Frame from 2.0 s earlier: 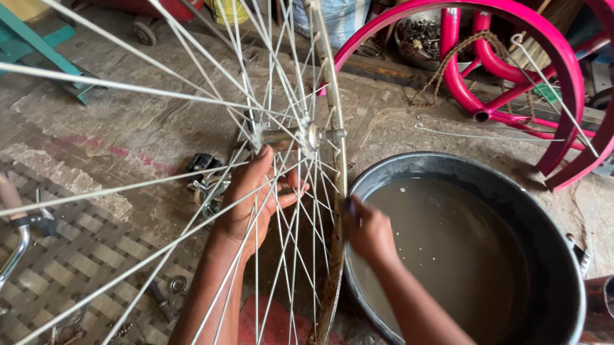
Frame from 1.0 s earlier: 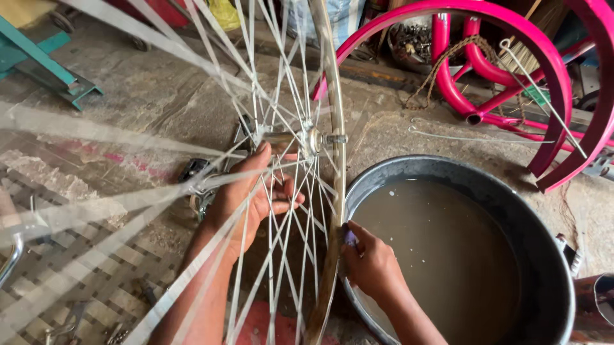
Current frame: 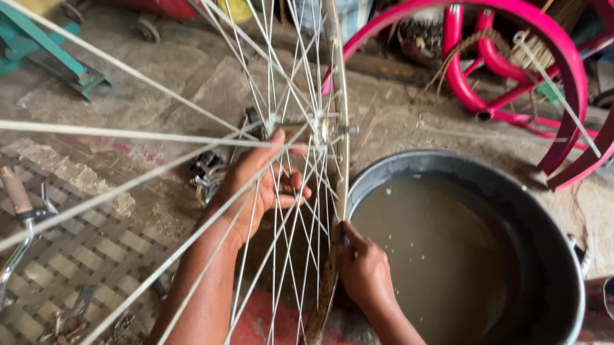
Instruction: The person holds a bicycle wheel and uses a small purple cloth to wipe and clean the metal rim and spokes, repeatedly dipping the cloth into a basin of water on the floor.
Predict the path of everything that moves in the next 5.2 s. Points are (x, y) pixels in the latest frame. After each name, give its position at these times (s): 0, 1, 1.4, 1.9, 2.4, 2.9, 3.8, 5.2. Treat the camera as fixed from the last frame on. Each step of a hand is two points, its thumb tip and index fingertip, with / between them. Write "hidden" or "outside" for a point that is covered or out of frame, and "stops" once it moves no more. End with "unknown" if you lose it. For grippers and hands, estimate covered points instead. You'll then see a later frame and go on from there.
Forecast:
spoked bicycle wheel: (296, 130) (290, 122) (294, 122) (284, 127) (278, 127) (282, 134) (281, 132) (299, 127)
small purple scrub brush: (343, 241) (354, 210) (366, 224) (395, 238) (405, 244) (350, 206) (354, 210) (349, 221)
left hand: (275, 134)/(298, 149) (271, 125)/(295, 151) (270, 116)/(278, 118) (287, 195)/(276, 145) (310, 169)/(295, 164) (316, 183)/(296, 165) (314, 181)/(290, 176) (324, 180)/(310, 144)
right hand: (344, 237)/(345, 217) (352, 211)/(350, 194) (362, 223)/(363, 202) (396, 237)/(396, 220) (402, 248)/(403, 228) (348, 200)/(353, 187) (351, 207)/(353, 187) (348, 220)/(351, 213)

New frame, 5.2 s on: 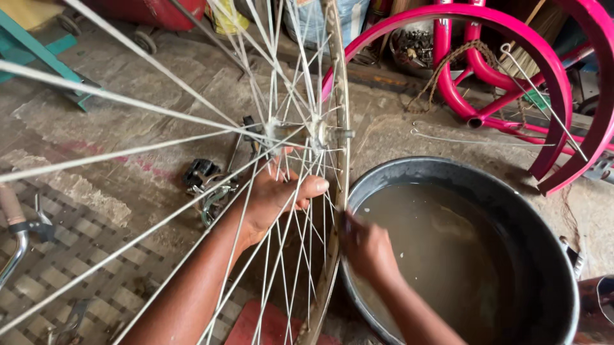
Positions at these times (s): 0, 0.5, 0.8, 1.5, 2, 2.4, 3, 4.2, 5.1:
spoked bicycle wheel: (294, 134) (292, 137) (286, 137) (283, 139) (283, 137) (288, 134) (278, 135) stops
small purple scrub brush: (344, 225) (341, 261) (345, 201) (353, 212) (350, 200) (344, 265) (362, 234) (350, 230) (345, 239)
left hand: (319, 184)/(305, 151) (315, 188)/(291, 152) (308, 186)/(287, 151) (301, 184)/(294, 161) (304, 185)/(293, 161) (308, 178)/(298, 157) (242, 156)/(288, 157) (251, 155)/(293, 154) (247, 145)/(297, 165)
right hand: (343, 224)/(346, 218) (342, 251)/(343, 226) (344, 199)/(346, 177) (351, 207)/(354, 182) (343, 197)/(347, 187) (342, 272)/(348, 250) (366, 233)/(369, 215) (343, 227)/(348, 206) (344, 236)/(347, 212)

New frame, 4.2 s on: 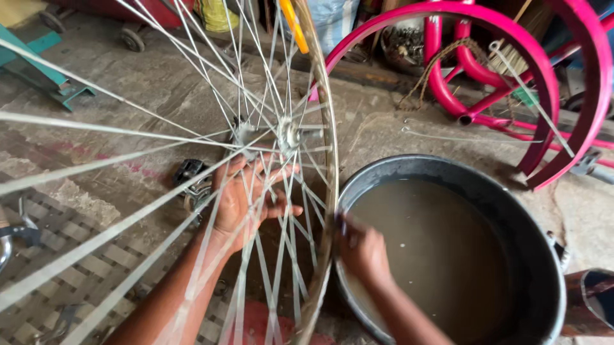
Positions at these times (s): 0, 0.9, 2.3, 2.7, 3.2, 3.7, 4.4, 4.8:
spoked bicycle wheel: (269, 137) (267, 136) (263, 129) (252, 142) (260, 134) (261, 132) (283, 123) (282, 127)
small purple scrub brush: (342, 228) (337, 237) (336, 257) (347, 211) (340, 208) (341, 206) (340, 238) (337, 230)
left hand: (241, 155)/(283, 154) (236, 145)/(288, 165) (231, 167)/(272, 158) (266, 188)/(264, 154) (267, 181)/(267, 151) (268, 178)/(270, 148) (276, 166)/(289, 148) (275, 168)/(290, 149)
right hand: (334, 225)/(339, 205) (335, 235)/(339, 210) (333, 258)/(338, 233) (342, 204)/(343, 185) (336, 202)/(341, 185) (341, 209)/(344, 190) (339, 236)/(347, 212) (341, 229)/(337, 210)

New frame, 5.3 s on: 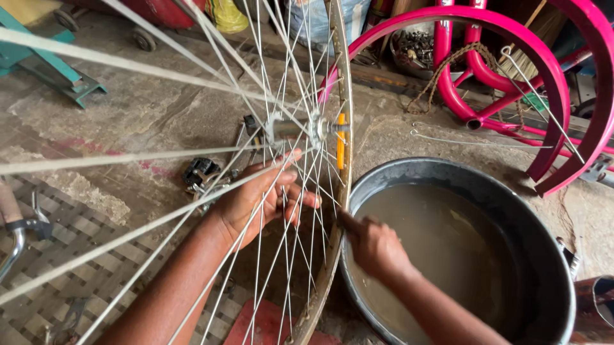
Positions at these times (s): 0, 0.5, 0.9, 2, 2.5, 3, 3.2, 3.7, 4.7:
spoked bicycle wheel: (294, 129) (295, 128) (295, 127) (278, 132) (273, 133) (276, 135) (280, 134) (285, 131) (308, 130)
small purple scrub brush: (346, 225) (346, 227) (353, 232) (355, 192) (353, 194) (348, 205) (345, 236) (350, 234) (349, 220)
left hand: (288, 168)/(301, 151) (289, 168)/(302, 151) (278, 161)/(298, 155) (286, 177)/(291, 162) (283, 182)/(290, 167) (288, 184)/(291, 170) (289, 185)/(294, 170) (295, 187)/(297, 169) (311, 183)/(316, 188)
right hand: (350, 231)/(340, 209) (345, 225)/(341, 207) (355, 237)/(352, 213) (357, 202)/(358, 178) (353, 197)/(350, 183) (344, 199)/(344, 193) (344, 234)/(345, 210) (348, 233)/(348, 206) (347, 227)/(353, 206)

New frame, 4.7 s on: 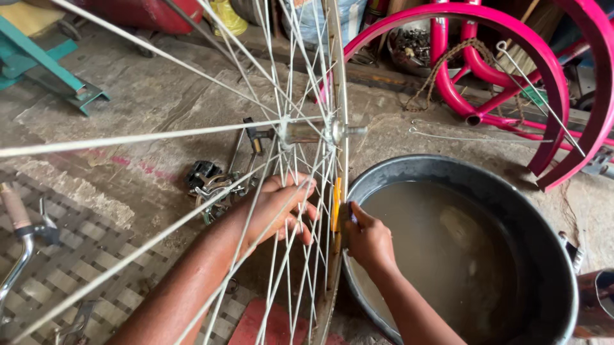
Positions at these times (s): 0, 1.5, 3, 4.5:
spoked bicycle wheel: (306, 132) (294, 132) (280, 138) (273, 152)
small purple scrub brush: (350, 219) (350, 218) (346, 227) (564, 92)
left hand: (310, 184)/(316, 189) (297, 181)/(304, 194) (278, 190)/(283, 210) (307, 163)/(311, 170)
right hand: (349, 227)/(354, 205) (344, 214)/(345, 206) (338, 222)/(337, 213) (576, 116)/(567, 66)

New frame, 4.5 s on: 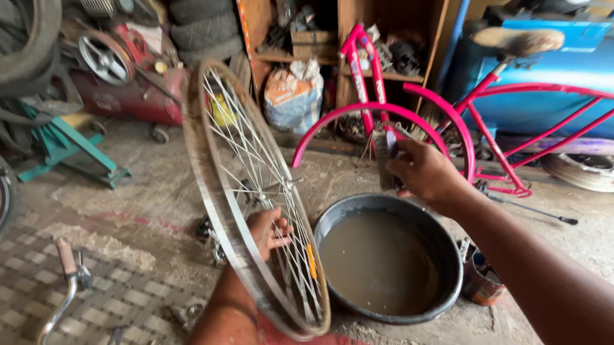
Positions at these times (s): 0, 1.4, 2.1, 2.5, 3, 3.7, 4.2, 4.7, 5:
spoked bicycle wheel: (269, 194) (304, 181) (332, 192) (284, 193) (269, 196) (289, 191) (286, 187) (285, 183) (273, 186)
small purple scrub brush: (387, 156) (425, 72) (503, 47) (444, 77) (411, 104) (407, 112) (399, 114) (295, 149) (321, 152)
left hand: (286, 197)/(289, 203) (229, 91)/(190, 66) (233, 97)/(203, 109) (217, 121)/(184, 138) (196, 128)/(174, 152) (230, 108)/(211, 127) (241, 102)/(234, 115) (215, 116)/(234, 118) (262, 185)/(265, 180)
right hand: (389, 165)/(388, 146) (424, 79)/(428, 65) (490, 64)/(502, 45) (435, 83)/(452, 62) (403, 110)/(419, 90) (403, 124)/(416, 102) (396, 127)/(408, 111) (295, 160)/(296, 152) (327, 158)/(323, 152)

